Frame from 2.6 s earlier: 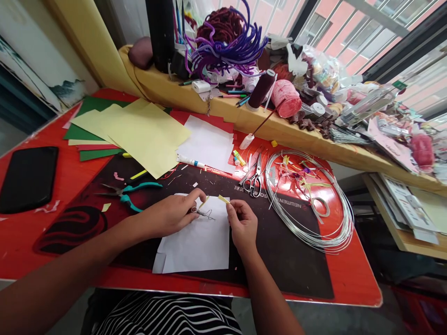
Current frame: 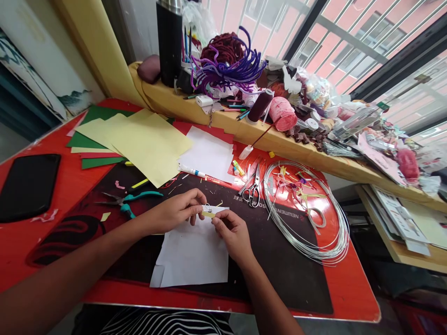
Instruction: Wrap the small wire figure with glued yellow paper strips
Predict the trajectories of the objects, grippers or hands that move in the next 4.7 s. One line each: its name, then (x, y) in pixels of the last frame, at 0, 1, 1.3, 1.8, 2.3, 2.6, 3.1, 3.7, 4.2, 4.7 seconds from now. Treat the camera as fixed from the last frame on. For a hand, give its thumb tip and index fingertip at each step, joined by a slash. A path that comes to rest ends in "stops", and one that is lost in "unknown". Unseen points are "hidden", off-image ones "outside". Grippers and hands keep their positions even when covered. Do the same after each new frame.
left hand: (204, 207)/(203, 206) (208, 211)/(203, 212) (207, 213)/(202, 215) (200, 211)/(193, 211) (199, 209)/(194, 210) (198, 208)/(193, 209) (198, 211)/(193, 212) (199, 211)/(194, 213) (199, 211)/(194, 211) (199, 209)/(197, 205)

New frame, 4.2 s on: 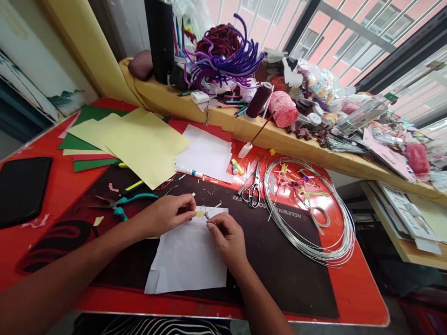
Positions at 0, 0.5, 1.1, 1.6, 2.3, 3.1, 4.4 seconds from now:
left hand: (196, 213)/(191, 214) (195, 212)/(194, 208) (199, 214)/(200, 216) (201, 213)/(202, 215) (204, 213)/(205, 214) stops

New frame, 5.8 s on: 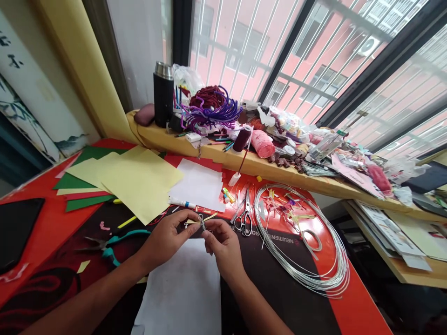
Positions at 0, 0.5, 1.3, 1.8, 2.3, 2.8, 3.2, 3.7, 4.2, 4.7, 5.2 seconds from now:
small yellow paper strip: (192, 224) (194, 228) (192, 227) (201, 222) (197, 226) (194, 227) (192, 229) (199, 228) stops
left hand: (199, 221)/(200, 223) (201, 229)/(200, 226) (202, 232)/(199, 226) (206, 232)/(201, 229) (206, 232)/(201, 233) (203, 233)/(197, 233) (200, 233)/(194, 232) (200, 227)/(193, 231) (195, 225)/(187, 231) stops
right hand: (203, 230)/(204, 226) (205, 231)/(202, 235) (206, 236)/(203, 239) (210, 232)/(208, 233) (204, 235)/(202, 234) (202, 237)/(200, 237) (200, 238)/(197, 239) (206, 234)/(204, 236) stops

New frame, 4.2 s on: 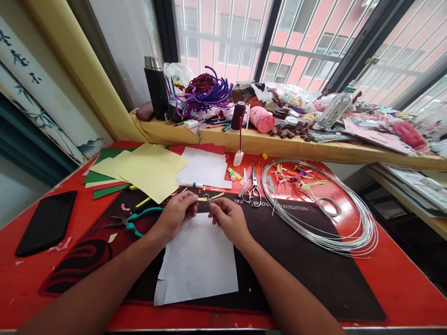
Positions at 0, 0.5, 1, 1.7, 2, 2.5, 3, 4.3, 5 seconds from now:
left hand: (200, 195)/(195, 203) (201, 191)/(196, 203) (200, 194)/(194, 202) (199, 190)/(199, 193) (206, 201)/(203, 198) (207, 202)/(204, 201) stops

